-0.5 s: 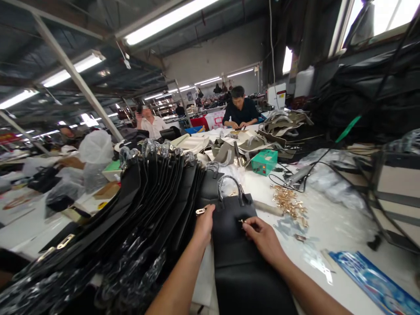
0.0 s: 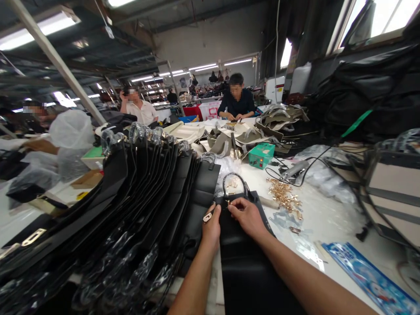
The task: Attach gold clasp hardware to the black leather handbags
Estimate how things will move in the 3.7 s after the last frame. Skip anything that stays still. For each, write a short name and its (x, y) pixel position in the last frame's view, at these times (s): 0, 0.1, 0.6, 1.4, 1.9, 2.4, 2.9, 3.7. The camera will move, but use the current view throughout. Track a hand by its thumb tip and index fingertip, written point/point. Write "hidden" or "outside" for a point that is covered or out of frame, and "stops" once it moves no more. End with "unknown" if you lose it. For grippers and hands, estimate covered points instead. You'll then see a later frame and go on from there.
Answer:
black leather handbag panel: hidden (249, 261) (249, 266) (248, 269) (250, 271) (249, 271) (246, 260) (250, 262)
gold clasp: (230, 204) (229, 203) (227, 206) (221, 207) stops
right hand: (230, 205)/(231, 208) (229, 206)/(231, 207) (227, 208)/(228, 208) (224, 210)/(221, 208) (223, 210)/(221, 207) (221, 207)/(222, 208) (229, 215)/(229, 210) (302, 225)/(298, 226)

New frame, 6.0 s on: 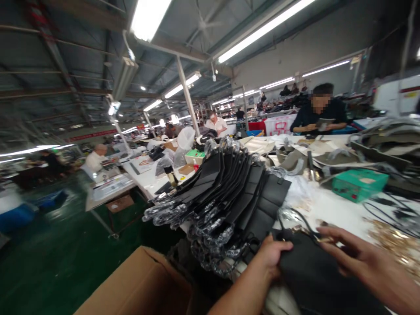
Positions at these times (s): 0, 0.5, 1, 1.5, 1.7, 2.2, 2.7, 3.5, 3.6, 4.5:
black leather handbag panel: (322, 278) (340, 309) (332, 306) (335, 311) (334, 309) (333, 307) (325, 294) (326, 297) (324, 297) (320, 294)
gold clasp: hidden (286, 239) (284, 240) (287, 241) (287, 241) (288, 244) (290, 227) (290, 235) (287, 234) (284, 232)
gold clasp: (326, 240) (327, 227) (332, 236) (338, 247) (337, 247) (331, 246) (335, 245) (333, 245) (331, 244) (325, 240)
left hand: (290, 248)/(289, 235) (297, 247)/(293, 238) (296, 247)/(291, 237) (297, 247)/(293, 239) (298, 247)/(293, 239) (299, 249)/(293, 240) (284, 209)/(303, 221) (292, 223)/(308, 228) (289, 222)/(306, 227) (284, 223)/(300, 225)
right hand: (318, 242)/(315, 229) (320, 228)/(318, 220) (330, 244)/(321, 234) (339, 254)/(332, 247) (339, 253)/(331, 246) (334, 253)/(325, 246) (335, 252)/(329, 246) (332, 252)/(327, 245) (331, 251)/(326, 243) (326, 246)/(320, 242)

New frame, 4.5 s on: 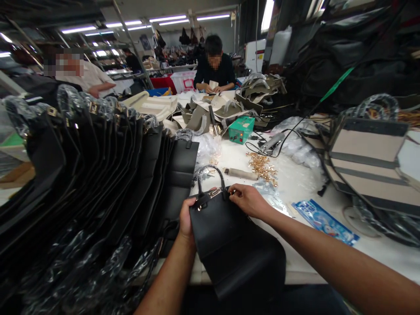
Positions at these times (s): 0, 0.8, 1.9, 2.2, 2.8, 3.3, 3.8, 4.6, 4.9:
black leather handbag panel: (233, 245) (234, 245) (234, 242) (236, 239) (239, 238) (239, 236) (240, 235) (226, 225) (226, 225)
gold clasp: (232, 192) (233, 192) (256, 193) (278, 180) (265, 172) (268, 170) (254, 173) (224, 208) (226, 208)
left hand: (198, 199)/(213, 191) (199, 198)/(215, 190) (212, 211)/(212, 205) (217, 211)/(216, 206) (216, 212)/(215, 208) (216, 211)/(214, 206) (215, 208)/(216, 206) (234, 212)/(228, 207) (229, 210)/(224, 207)
right hand: (233, 197)/(229, 196) (233, 198)/(230, 196) (246, 192)/(247, 185) (277, 184)/(274, 178) (267, 175)/(264, 174) (267, 173)/(267, 175) (253, 174)/(252, 175) (227, 211)/(223, 213) (229, 210)/(224, 214)

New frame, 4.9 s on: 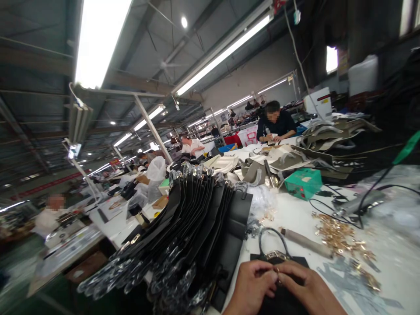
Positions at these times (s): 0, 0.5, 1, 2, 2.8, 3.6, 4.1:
gold clasp: (276, 272) (275, 270) (276, 271) (276, 265) (277, 267) (282, 269) (279, 264)
left hand: (278, 275)/(276, 271) (279, 277)/(276, 269) (275, 268)/(274, 267) (281, 276)/(278, 263) (277, 268)/(277, 268) (284, 276)/(287, 275) (276, 265)/(282, 266)
right hand: (277, 274)/(273, 279) (281, 270)/(280, 280) (279, 270)/(280, 271) (281, 268)/(283, 272) (282, 270)/(285, 279) (285, 264)/(287, 279) (283, 263)/(279, 266)

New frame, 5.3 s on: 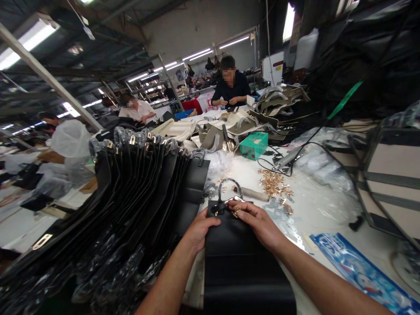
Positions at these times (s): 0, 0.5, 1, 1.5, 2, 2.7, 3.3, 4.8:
black leather handbag panel: (241, 262) (242, 253) (244, 253) (241, 255) (233, 257) (224, 263) (226, 265) (225, 274)
gold clasp: (236, 213) (244, 198) (250, 203) (239, 208) (239, 211) (236, 213) (235, 213) (232, 215)
left hand: (221, 223)/(222, 208) (228, 206)/(227, 204) (215, 205)/(221, 204) (215, 207)/(225, 206) (216, 209)/(227, 209) stops
right hand: (241, 212)/(236, 212) (249, 198)/(241, 198) (251, 198)/(249, 199) (240, 211)/(237, 208) (240, 213)/(237, 211) (239, 216)/(235, 214) (238, 218)/(238, 218) (235, 219)/(238, 221)

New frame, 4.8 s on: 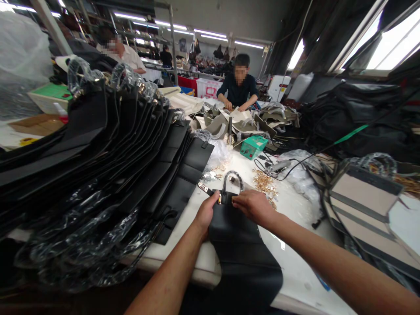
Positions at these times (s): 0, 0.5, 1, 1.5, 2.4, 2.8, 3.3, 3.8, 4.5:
right hand: (236, 204)/(237, 207) (237, 203)/(236, 204) (238, 204)/(237, 206) (238, 205)/(237, 206) (239, 204)/(239, 207) (241, 204)/(240, 207) (239, 205)/(238, 207) (235, 204)/(235, 203) (235, 201)/(231, 199)

